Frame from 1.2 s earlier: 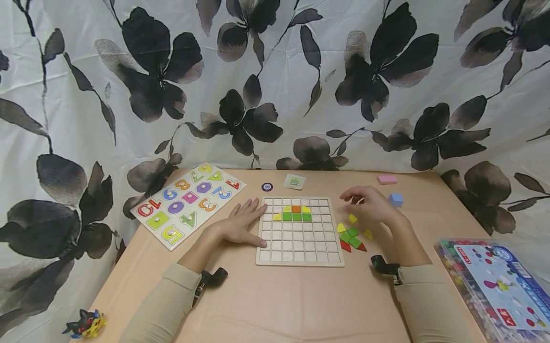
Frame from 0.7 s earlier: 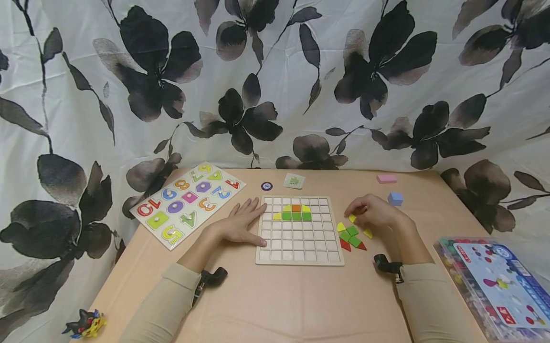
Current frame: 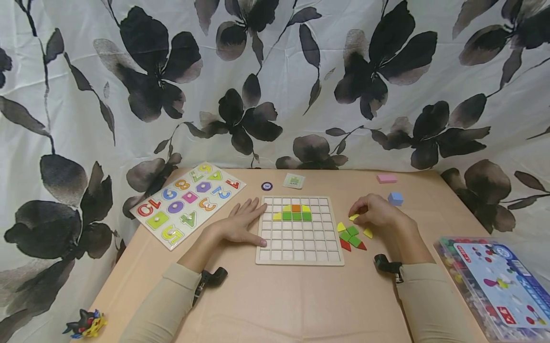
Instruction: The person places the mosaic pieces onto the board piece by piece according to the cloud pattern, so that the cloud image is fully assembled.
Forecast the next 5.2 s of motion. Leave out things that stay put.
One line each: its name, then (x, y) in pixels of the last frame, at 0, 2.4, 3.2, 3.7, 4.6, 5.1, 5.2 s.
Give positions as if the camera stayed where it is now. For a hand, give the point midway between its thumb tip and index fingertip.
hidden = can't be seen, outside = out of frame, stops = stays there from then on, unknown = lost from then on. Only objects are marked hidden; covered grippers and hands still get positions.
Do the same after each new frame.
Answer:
yellow triangle tile: (353, 217) (316, 217) stops
yellow quarter-circle tile: (340, 227) (340, 227) (340, 227) (340, 227) (340, 223) (331, 208) (325, 206)
right hand: (352, 220) (314, 219) (325, 210) (340, 220) (339, 224) (329, 210) (323, 207)

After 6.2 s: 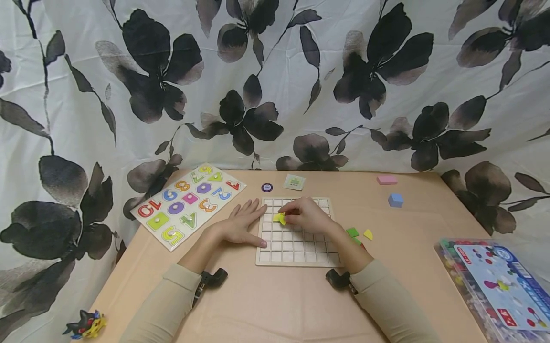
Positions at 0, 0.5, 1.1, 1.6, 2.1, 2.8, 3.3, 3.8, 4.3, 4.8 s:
green square tile: (352, 232) (352, 232) (352, 232) (352, 232) (352, 232) (352, 232) (352, 231) (353, 228) (351, 221) (337, 208)
right hand: (280, 217) (276, 223) (275, 227) (276, 223) (300, 212) (344, 222) (351, 232) (351, 231) (349, 220) (338, 208)

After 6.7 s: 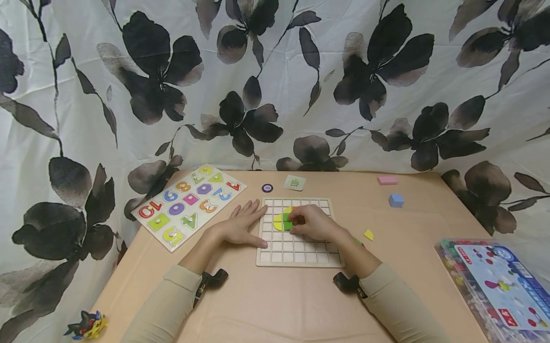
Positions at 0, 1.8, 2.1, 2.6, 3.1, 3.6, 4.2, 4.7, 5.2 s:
green square tile: (346, 238) (346, 238) (346, 238) (345, 237) (345, 238) (345, 233) (341, 224) (324, 216) (301, 220)
right hand: (286, 228) (337, 220) (343, 233) (344, 239) (344, 241) (343, 234) (341, 221) (326, 216) (301, 223)

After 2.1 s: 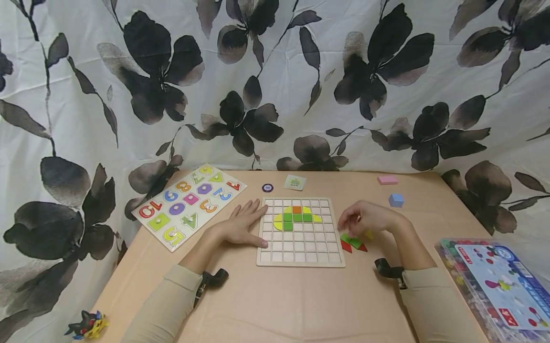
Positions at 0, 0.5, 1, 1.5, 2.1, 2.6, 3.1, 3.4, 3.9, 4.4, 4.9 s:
green square tile: (346, 238) (345, 237) (345, 237) (346, 232) (341, 223) (325, 216) (301, 220) (299, 224) stops
right hand: (343, 233) (344, 239) (345, 240) (344, 234) (341, 221) (326, 216) (301, 223) (298, 226) (298, 228) (301, 223) (333, 212)

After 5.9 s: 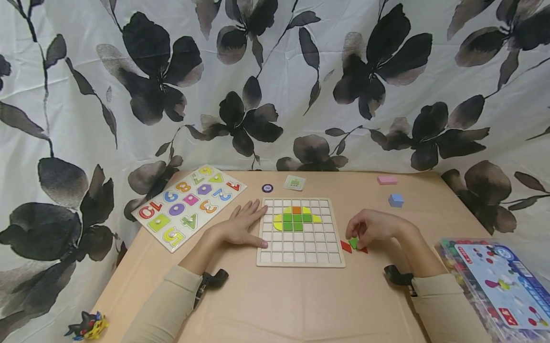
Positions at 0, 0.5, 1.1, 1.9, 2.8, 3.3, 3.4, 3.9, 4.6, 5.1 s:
green square tile: (353, 242) (353, 241) (347, 232) (328, 213) (309, 218) (308, 226) stops
right hand: (352, 245) (351, 245) (346, 232) (328, 214) (308, 221) (307, 228) (307, 228) (310, 221) (338, 212) (362, 228)

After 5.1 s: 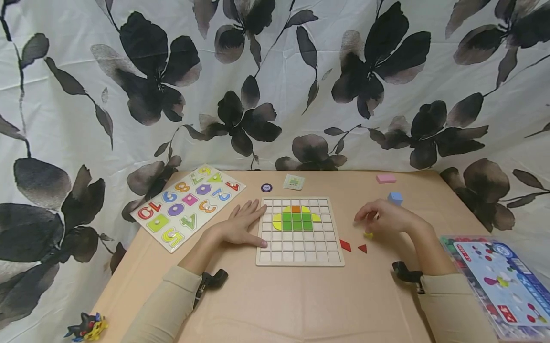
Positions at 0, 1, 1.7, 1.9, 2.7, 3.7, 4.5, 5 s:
yellow quarter-circle tile: (368, 234) (365, 233) (357, 230) (350, 224) (324, 221) (317, 225) stops
right hand: (361, 227) (363, 236) (355, 234) (349, 227) (323, 221) (315, 225) (321, 219) (343, 227)

